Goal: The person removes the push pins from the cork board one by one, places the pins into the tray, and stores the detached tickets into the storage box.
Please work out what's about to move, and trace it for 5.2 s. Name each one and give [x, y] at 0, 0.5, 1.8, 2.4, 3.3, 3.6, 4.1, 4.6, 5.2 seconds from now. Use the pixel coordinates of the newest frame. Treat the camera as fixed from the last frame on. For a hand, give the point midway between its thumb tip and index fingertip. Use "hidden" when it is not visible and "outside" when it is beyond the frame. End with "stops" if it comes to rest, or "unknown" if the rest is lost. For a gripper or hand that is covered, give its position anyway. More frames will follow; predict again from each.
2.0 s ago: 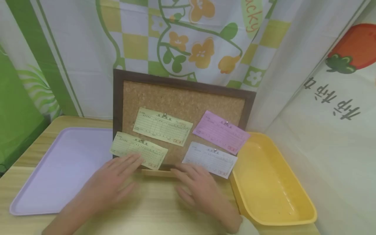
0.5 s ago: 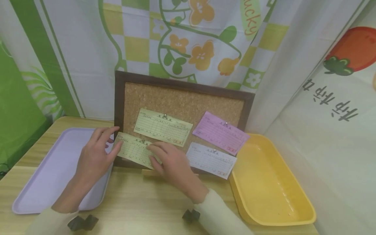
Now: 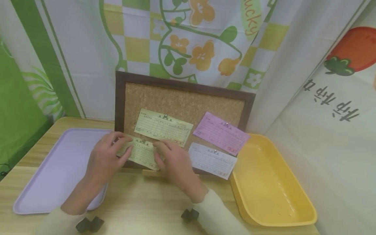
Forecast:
left hand: [134, 144] [146, 143] [147, 142] [146, 142] [146, 142] [146, 142] [146, 142] [146, 145] [145, 147]
right hand: [158, 147] [163, 148] [167, 150] [167, 150] [167, 150] [167, 150] [168, 150] [167, 150] [167, 154]

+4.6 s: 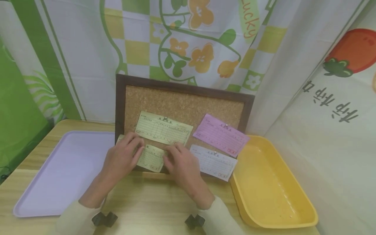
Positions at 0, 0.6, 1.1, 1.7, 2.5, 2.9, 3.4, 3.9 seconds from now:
yellow paper ticket: [143, 155] [144, 157] [147, 161] [147, 164] [164, 168] [181, 170] [205, 170] [222, 172]
left hand: [146, 147] [145, 148] [146, 152] [146, 154] [136, 160] [128, 162] [114, 166] [106, 170]
right hand: [167, 152] [167, 155] [168, 157] [170, 161] [189, 166] [205, 167] [230, 167] [249, 168]

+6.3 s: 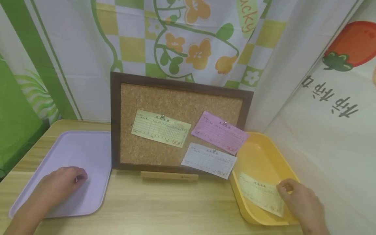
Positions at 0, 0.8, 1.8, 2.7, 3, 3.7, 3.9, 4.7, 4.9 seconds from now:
yellow paper ticket: [262, 195] [254, 195] stops
white paper ticket: [209, 161] [209, 161] [209, 161] [211, 160] [212, 161] [214, 164] [215, 164] stops
left hand: [89, 178] [90, 180] [113, 175] [135, 175] [145, 177] [181, 178] [196, 171] [217, 153] [217, 152]
right hand: [280, 184] [260, 175] [242, 163] [237, 160] [238, 160] [239, 160] [240, 160] [238, 163] [238, 164]

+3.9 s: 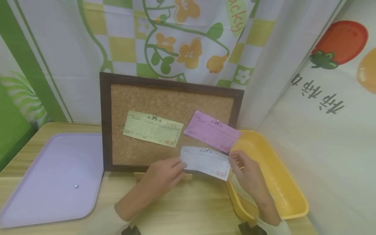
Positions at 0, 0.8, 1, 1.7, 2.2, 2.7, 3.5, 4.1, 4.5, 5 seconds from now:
white paper ticket: [205, 163] [207, 164] [207, 165] [208, 168] [207, 169] [207, 170] [214, 170] [229, 174] [234, 176] [244, 180]
left hand: [190, 170] [210, 152] [210, 150] [212, 153] [211, 153] [211, 154] [194, 166] [162, 168] [141, 175] [129, 175]
right hand: [232, 158] [231, 161] [231, 162] [232, 165] [230, 166] [231, 167] [241, 164] [257, 165] [262, 167] [269, 173]

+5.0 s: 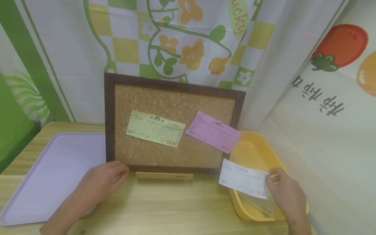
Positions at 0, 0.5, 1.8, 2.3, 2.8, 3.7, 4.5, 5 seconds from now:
white paper ticket: [245, 180] [251, 193] [254, 199] stops
left hand: [132, 174] [134, 165] [150, 147] [156, 132] [159, 123] [161, 119] stops
right hand: [270, 174] [260, 179] [232, 166] [218, 158] [205, 149] [192, 136] [190, 130] [188, 128]

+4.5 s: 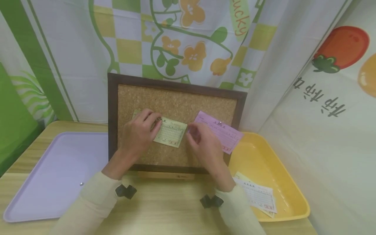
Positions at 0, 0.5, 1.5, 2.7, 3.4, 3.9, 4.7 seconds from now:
right hand: [191, 130] [190, 128] [188, 128] [185, 131] [183, 132] stops

